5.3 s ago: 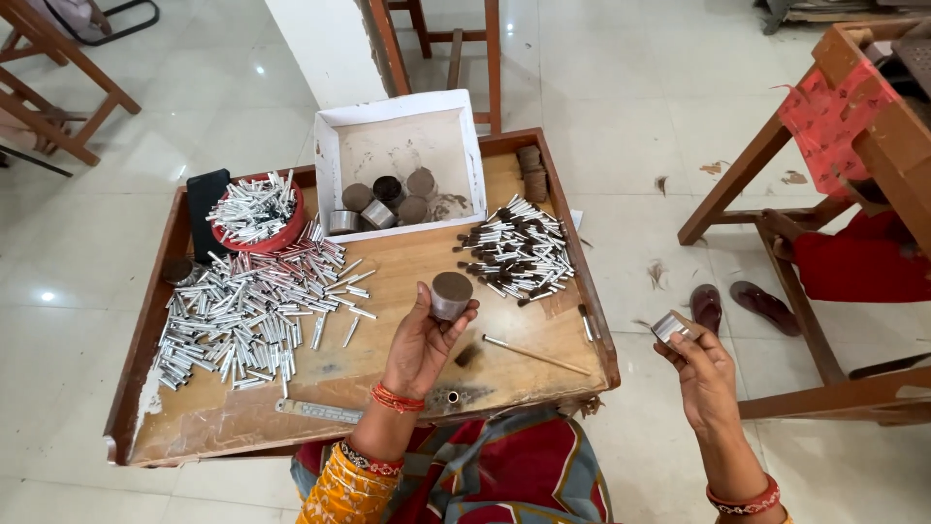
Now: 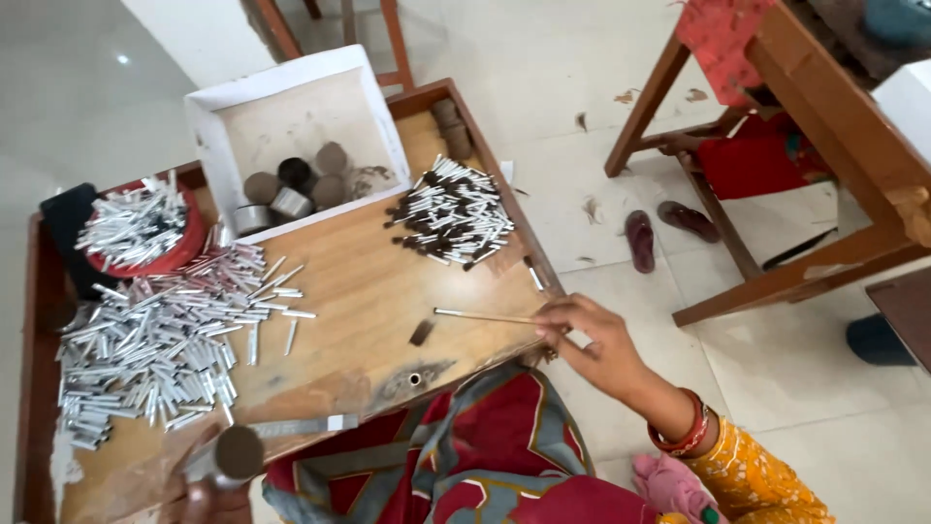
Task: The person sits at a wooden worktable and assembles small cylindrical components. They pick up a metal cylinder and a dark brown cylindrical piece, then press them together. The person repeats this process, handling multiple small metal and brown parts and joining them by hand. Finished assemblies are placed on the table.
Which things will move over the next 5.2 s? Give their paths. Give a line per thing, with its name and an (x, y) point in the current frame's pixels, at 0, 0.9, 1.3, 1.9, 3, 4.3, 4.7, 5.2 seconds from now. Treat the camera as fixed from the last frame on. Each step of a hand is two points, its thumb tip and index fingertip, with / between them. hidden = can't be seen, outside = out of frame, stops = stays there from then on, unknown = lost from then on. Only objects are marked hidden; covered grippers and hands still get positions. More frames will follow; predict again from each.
thick bundle of brown bristles: (236, 454) (268, 510) (277, 500) (352, 447) (409, 448) (392, 441) (391, 439) (383, 441)
silvery cylindrical band: (218, 460) (255, 517) (267, 506) (341, 451) (399, 451) (388, 443) (386, 442) (378, 445)
small dark tuft of bristles: (422, 332) (403, 358) (416, 377) stops
left hand: (213, 515)/(219, 467) outside/(241, 496) outside/(253, 484) (343, 465)/(312, 416) (416, 473)/(389, 429) (405, 454)/(383, 427) (397, 461)/(372, 423) (390, 453)/(381, 459)
right hand: (549, 325)/(545, 314) (415, 367)/(403, 354) (413, 438)/(392, 403) (483, 360)/(477, 332) (418, 485)/(402, 406) (397, 437)/(385, 421) (396, 433)/(390, 414) (378, 461)/(363, 437)

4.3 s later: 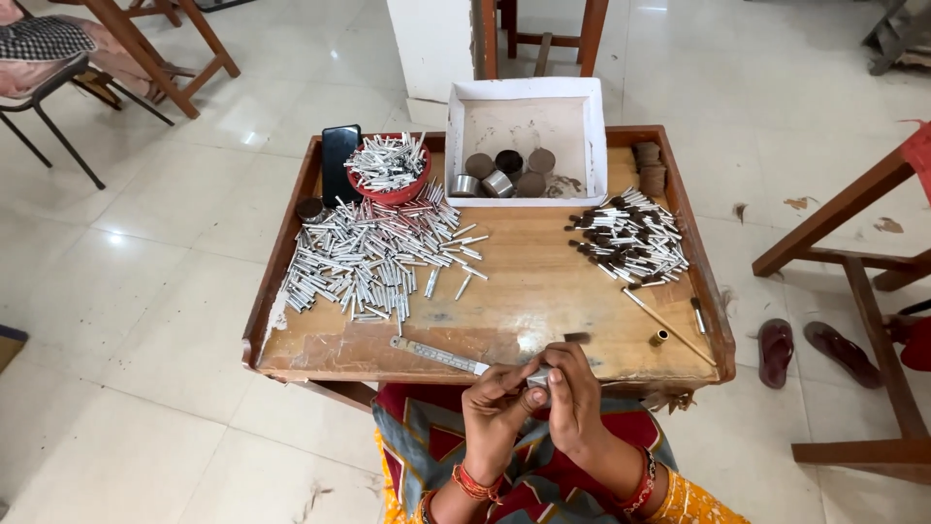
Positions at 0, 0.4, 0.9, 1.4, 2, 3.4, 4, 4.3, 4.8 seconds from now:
thick bundle of brown bristles: (543, 377) (544, 374) (535, 373) (538, 372) (533, 380) (525, 383) (525, 384) (527, 378) (530, 374)
left hand: (544, 395)/(535, 363) (542, 394)/(531, 355) (527, 389)/(518, 390) (541, 397)/(524, 355) (541, 399)/(526, 362) (531, 398)/(520, 370) (530, 398)/(520, 371) (531, 397)/(516, 362) (531, 399)/(513, 392)
right hand: (558, 371)/(543, 358) (555, 369)/(550, 354) (537, 382)/(532, 357) (555, 358)/(542, 349) (548, 373)/(535, 356) (536, 376)/(526, 369) (536, 376)/(525, 370) (539, 369)/(529, 365) (541, 356)/(533, 355)

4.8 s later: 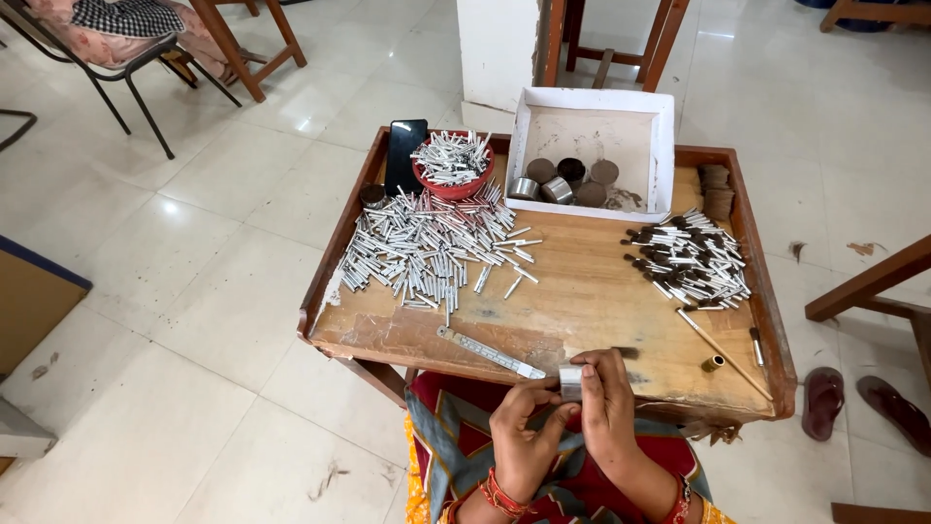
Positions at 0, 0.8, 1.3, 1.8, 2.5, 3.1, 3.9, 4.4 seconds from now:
left hand: (572, 406)/(555, 397) (570, 408)/(557, 402) (573, 416)/(546, 363) (570, 418)/(560, 380) (573, 409)/(554, 390) stops
right hand: (589, 365)/(579, 364) (591, 380)/(582, 362) (585, 388)/(581, 366) (578, 397)/(568, 374) (595, 367)/(578, 366) (573, 413)/(573, 367) (582, 381)/(569, 370) (568, 388)/(567, 370)

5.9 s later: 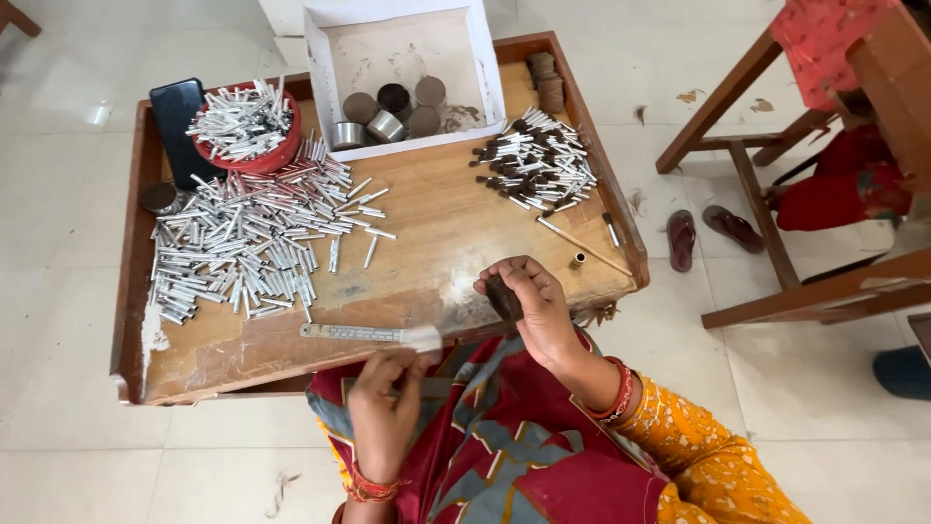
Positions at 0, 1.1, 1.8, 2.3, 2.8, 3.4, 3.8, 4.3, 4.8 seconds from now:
thick bundle of brown bristles: (503, 297) (482, 267) (491, 262) (495, 258) (497, 256) (495, 261) (496, 260) (491, 256) (480, 242)
left hand: (420, 362)/(418, 357) (462, 265)/(459, 245) (441, 272)/(459, 228) (446, 272)/(465, 227) (439, 274)/(464, 229) (500, 283)/(488, 234) (492, 274)/(488, 246) (501, 274)/(487, 234) (497, 270)/(480, 230)
right hand: (510, 272)/(499, 273) (482, 234)/(476, 240) (523, 230)/(490, 221) (519, 291)/(497, 210) (507, 284)/(499, 245) (512, 281)/(498, 248) (511, 275)/(500, 247) (464, 200)/(459, 177) (466, 221)/(465, 183)

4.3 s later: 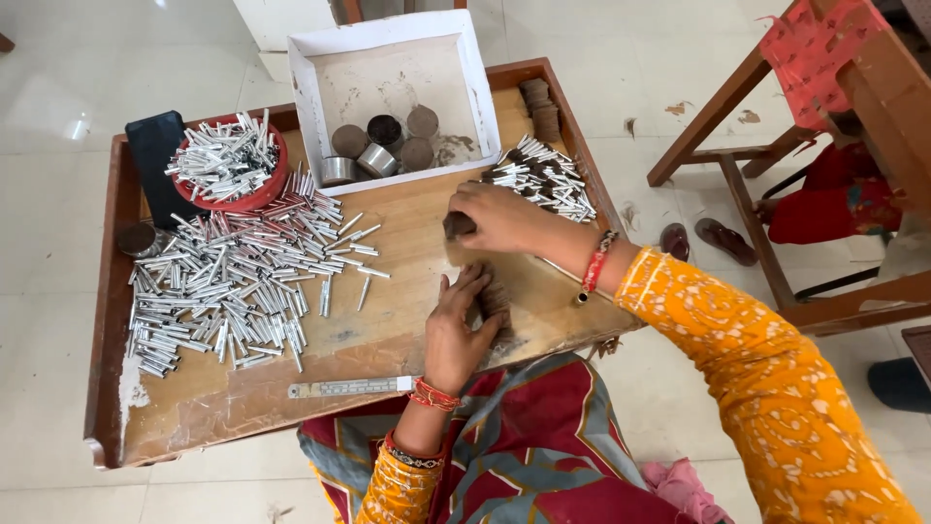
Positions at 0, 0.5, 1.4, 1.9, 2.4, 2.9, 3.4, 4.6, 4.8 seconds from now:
thick bundle of brown bristles: (490, 298) (479, 285) (474, 281) (480, 285) (486, 289) (490, 295) (488, 284) (482, 274) (482, 276)
left hand: (502, 318)/(486, 277) (498, 314)/(479, 273) (496, 310)/(446, 265) (431, 273)/(441, 251) (427, 256)/(438, 242) (436, 256)/(451, 240) (459, 289)/(458, 257) (476, 369)/(472, 311) (443, 354)/(453, 296)
right hand: (462, 240)/(456, 215) (464, 264)/(463, 223) (513, 301)/(486, 249) (518, 262)/(483, 237) (521, 255)/(486, 229) (530, 255)/(496, 218) (535, 275)/(500, 239) (518, 344)/(513, 321) (513, 344)/(515, 313)

